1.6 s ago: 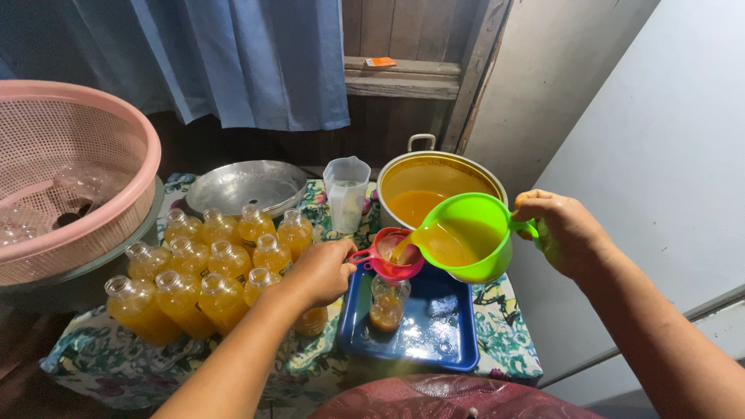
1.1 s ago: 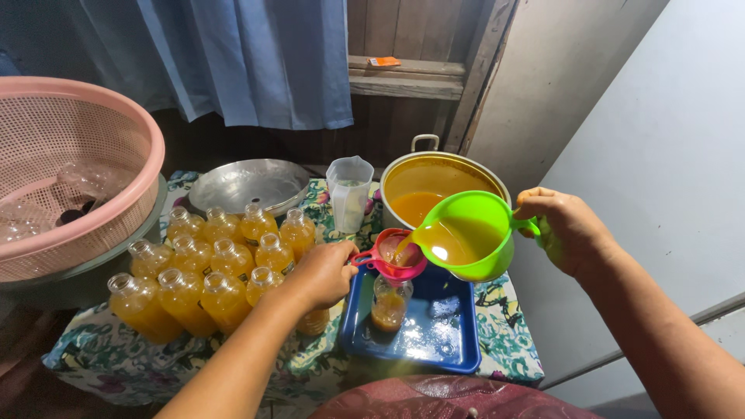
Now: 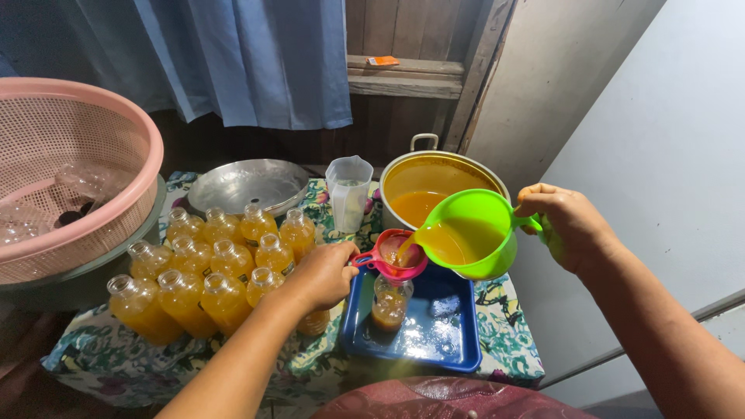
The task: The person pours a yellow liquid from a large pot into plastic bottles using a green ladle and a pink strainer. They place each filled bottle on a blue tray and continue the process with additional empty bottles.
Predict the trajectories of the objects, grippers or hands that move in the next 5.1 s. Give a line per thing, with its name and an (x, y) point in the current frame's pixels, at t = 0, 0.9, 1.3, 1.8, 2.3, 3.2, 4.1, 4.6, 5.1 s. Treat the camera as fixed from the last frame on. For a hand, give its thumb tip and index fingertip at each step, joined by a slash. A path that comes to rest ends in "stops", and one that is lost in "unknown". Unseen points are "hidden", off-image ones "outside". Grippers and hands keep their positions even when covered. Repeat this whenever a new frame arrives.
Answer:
right hand: (519, 207)/(519, 201) (520, 203)/(520, 200) (522, 202)/(522, 198) (520, 203)/(520, 198) (521, 204)/(521, 197) (516, 202)/(516, 197) (509, 201)/(509, 197) stops

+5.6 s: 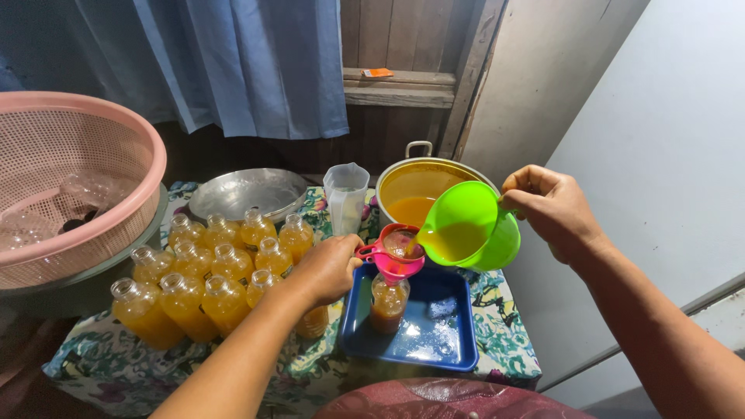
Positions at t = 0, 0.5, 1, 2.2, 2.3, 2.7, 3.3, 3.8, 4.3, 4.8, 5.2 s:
green plastic ladle cup: (471, 227) (473, 225) (471, 224) (470, 223) (470, 223) (471, 220) (470, 217) (466, 217) (462, 217) stops
right hand: (504, 196)/(503, 193) (502, 194)/(501, 191) (498, 192)/(498, 189) (497, 193)/(496, 189) (496, 192)/(495, 188) (495, 188)/(494, 185) (489, 190)/(489, 185) (482, 188)/(481, 182) (475, 188)/(474, 180) (471, 187)/(469, 179) (466, 187)/(465, 181)

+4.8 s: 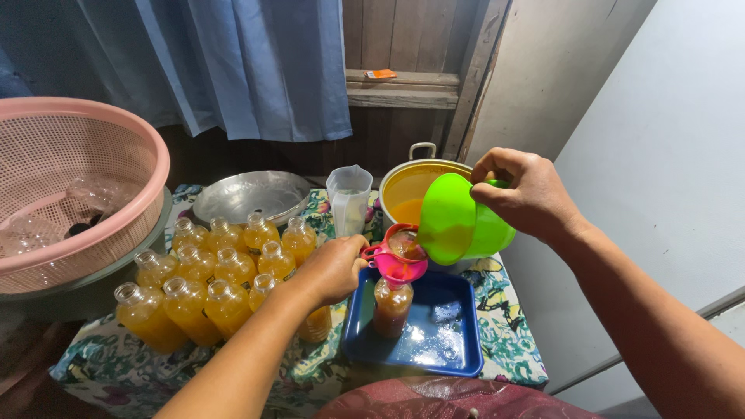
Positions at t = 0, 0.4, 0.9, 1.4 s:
right hand: (475, 190)/(473, 181) (470, 190)/(470, 183) (465, 191)/(466, 181) (458, 195)/(460, 181)

